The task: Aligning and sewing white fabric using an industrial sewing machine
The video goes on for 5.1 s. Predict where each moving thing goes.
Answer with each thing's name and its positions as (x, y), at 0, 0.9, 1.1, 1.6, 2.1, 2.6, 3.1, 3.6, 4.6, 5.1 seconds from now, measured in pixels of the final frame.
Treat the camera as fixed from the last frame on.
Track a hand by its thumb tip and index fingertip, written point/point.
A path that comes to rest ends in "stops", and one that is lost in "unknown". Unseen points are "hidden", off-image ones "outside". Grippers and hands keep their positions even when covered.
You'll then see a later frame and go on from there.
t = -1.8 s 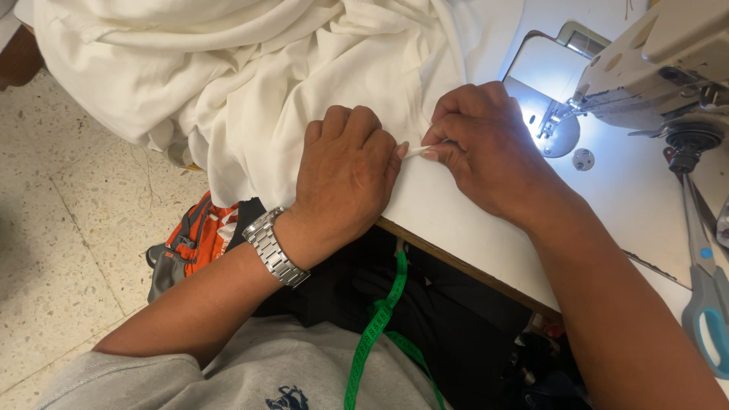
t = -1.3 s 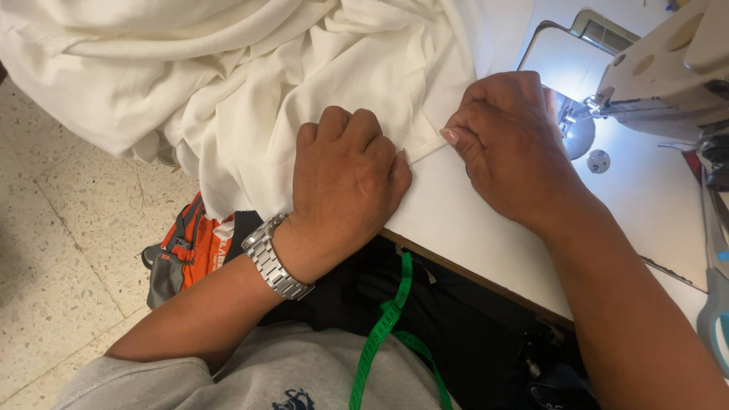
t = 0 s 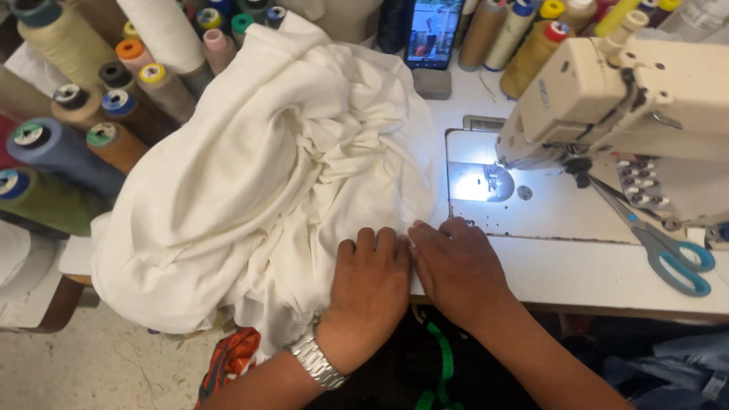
white fabric garment: (273, 177) (337, 143) (350, 149) (358, 134) (364, 137) (343, 143) (359, 139) (357, 139) (357, 141) (348, 141)
left hand: (401, 259)/(404, 241) (424, 233)/(441, 208) (458, 222)/(469, 190) (461, 173)/(461, 167) (495, 183)/(497, 179) (485, 182)/(491, 171) (488, 182)/(486, 173) (489, 181)/(486, 172) (485, 174)/(482, 170) (487, 173)/(484, 167)
right hand: (417, 250)/(414, 236) (446, 245)/(444, 246) (480, 233)/(479, 242) (498, 230)/(488, 221) (515, 220)/(504, 215) (519, 208)/(504, 203) (517, 204)/(502, 203) (511, 206)/(502, 205) (507, 207)/(499, 205) (505, 203)/(499, 204)

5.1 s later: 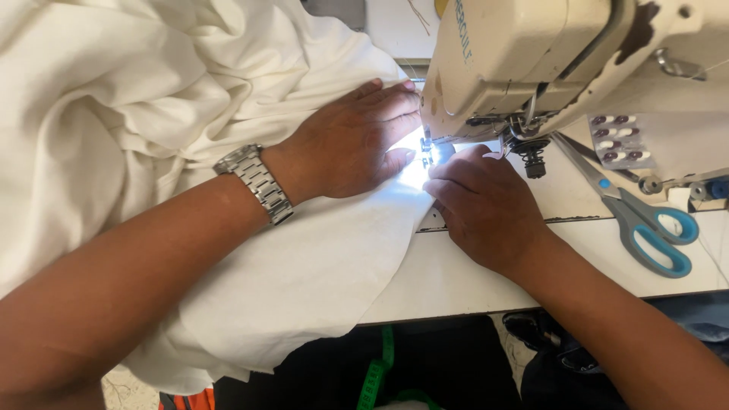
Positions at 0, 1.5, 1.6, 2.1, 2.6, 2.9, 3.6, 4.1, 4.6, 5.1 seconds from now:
white fabric garment: (188, 125) (181, 204) (178, 209) (46, 179) (109, 235) (113, 260) (113, 265) (144, 287) (137, 294) (143, 286)
left hand: (408, 147)/(406, 137) outside outside (171, 217)/(172, 194) (314, 353)/(323, 319) (363, 371)/(356, 353) (377, 348)/(381, 328) (377, 350)/(380, 335) (376, 354)/(381, 334) (382, 350)/(383, 329)
right hand: (438, 185)/(429, 189) (440, 194)/(434, 185) (438, 194)/(431, 184) (439, 194)/(425, 186) (414, 240)/(406, 242) (407, 305)/(398, 302) (412, 260)/(412, 248) (411, 254)/(401, 243) (422, 244)/(416, 240) (415, 259)/(409, 251)

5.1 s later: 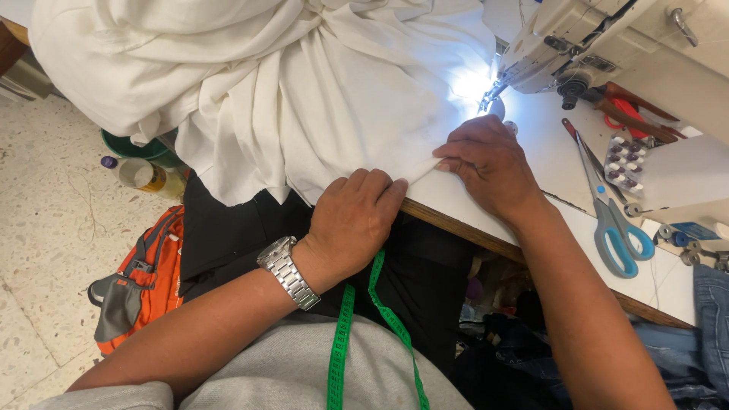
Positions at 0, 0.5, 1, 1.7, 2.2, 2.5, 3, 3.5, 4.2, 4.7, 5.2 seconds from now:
white fabric garment: (268, 59) (262, 58) (259, 61) (270, 30) outside outside outside (354, 5) (362, 2) stops
left hand: (394, 196)/(402, 184) (393, 202)/(394, 191) (394, 194)/(379, 199) (408, 193)/(384, 206) (458, 137)/(447, 119) (458, 149)/(462, 121) (460, 148)/(481, 129) (451, 165)/(473, 138) (454, 160)/(464, 144) (449, 165)/(469, 137) (457, 142)/(478, 111)
right hand: (441, 160)/(439, 155) (427, 172)/(427, 172) (455, 142)/(457, 150) (407, 197)/(412, 177) (464, 185)/(453, 186) (470, 179)/(453, 183) (459, 187)/(445, 196) (460, 189)/(442, 196) (470, 178)/(451, 180) (472, 168)/(455, 169) (474, 157)/(466, 148)

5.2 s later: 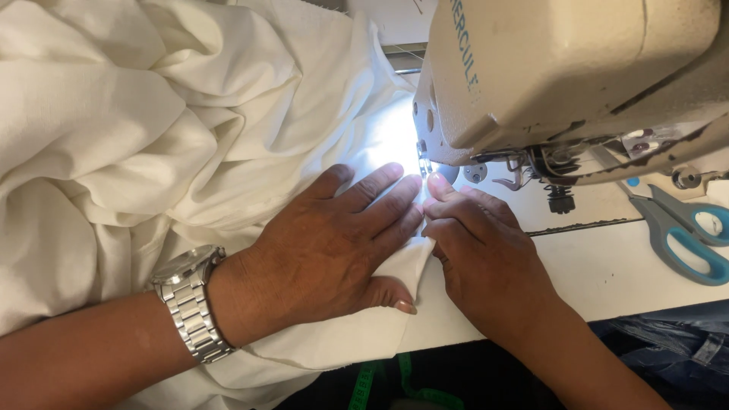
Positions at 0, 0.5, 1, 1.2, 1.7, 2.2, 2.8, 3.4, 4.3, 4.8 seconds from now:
white fabric garment: (171, 177) (164, 180) (161, 174) (153, 175) (99, 198) (81, 200) (55, 283) (75, 354) (75, 361) (103, 357)
left hand: (417, 307)/(420, 203) (419, 324)/(419, 219) (418, 298)/(415, 195) (419, 293)/(418, 191) (410, 307)/(409, 194) (409, 320)/(404, 187) (437, 390)/(391, 338) (405, 388)/(399, 371) (388, 370)/(383, 366) (395, 375)/(392, 370)
right hand: (447, 234)/(431, 233) (445, 226)/(430, 228) (445, 201)/(432, 208) (451, 198)/(429, 200) (440, 202)/(428, 196) (442, 221)/(413, 221) (405, 298)/(401, 308) (407, 355)/(415, 344) (414, 296)/(417, 298) (413, 283)/(401, 280)

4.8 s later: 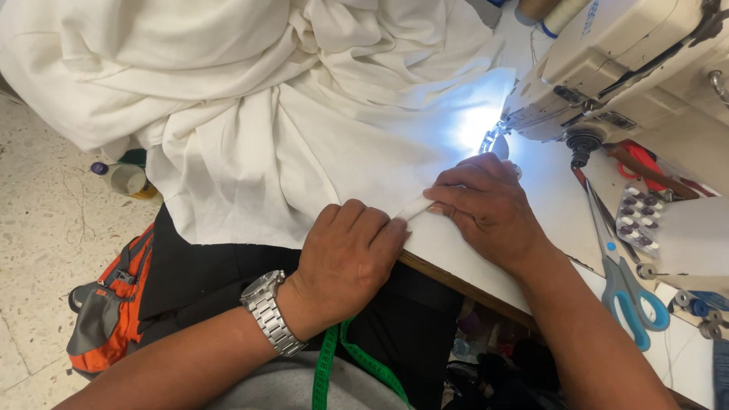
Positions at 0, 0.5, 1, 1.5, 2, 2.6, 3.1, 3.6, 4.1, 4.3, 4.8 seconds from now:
white fabric garment: (251, 85) (248, 84) (243, 75) (241, 71) (236, 54) (257, 39) (271, 33) (325, 31) (338, 27) (341, 27) (357, 33)
left hand: (399, 229)/(398, 227) (401, 230)/(388, 226) (393, 225)/(373, 228) (386, 235)/(376, 224) (366, 245)/(373, 235) (407, 252)/(407, 248) (432, 191)/(429, 162) (443, 200)/(437, 170) (448, 207)/(461, 178) (433, 235)/(453, 205) (436, 230)/(461, 192)
right hand: (436, 200)/(428, 195) (428, 206)/(425, 206) (448, 177)/(447, 183) (422, 205)/(423, 201) (394, 233)/(389, 217) (437, 248)/(421, 239) (443, 244)/(421, 234) (447, 234)/(430, 237) (457, 235)/(435, 237) (456, 237)/(435, 236) (469, 217)/(447, 221)

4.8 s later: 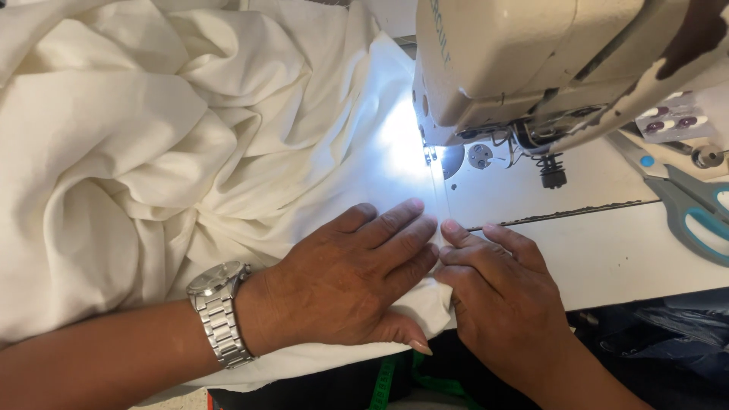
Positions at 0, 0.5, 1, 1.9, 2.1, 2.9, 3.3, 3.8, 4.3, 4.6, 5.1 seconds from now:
white fabric garment: (188, 182) (188, 173) (174, 162) (145, 333) (137, 323) (133, 350) (137, 325) (134, 303) (124, 290) (110, 277) (147, 252)
left hand: (431, 347)/(432, 247) (423, 287)/(425, 208) (411, 243)/(417, 166) (380, 335)/(371, 322) (362, 341)/(359, 330) (356, 384)/(365, 358) (368, 363)/(364, 354) (375, 351)/(359, 356) (363, 380)/(359, 367) (378, 373)/(372, 347) (443, 362)/(440, 366)
right hand: (460, 268)/(440, 280) (454, 226)/(438, 236) (449, 189)/(431, 195) (399, 293)/(404, 289) (393, 283)/(395, 279) (397, 270)/(386, 258) (412, 271)/(408, 266) (406, 249)/(413, 251) (401, 260)/(411, 252) (410, 302)/(399, 279) (443, 340)/(431, 310)

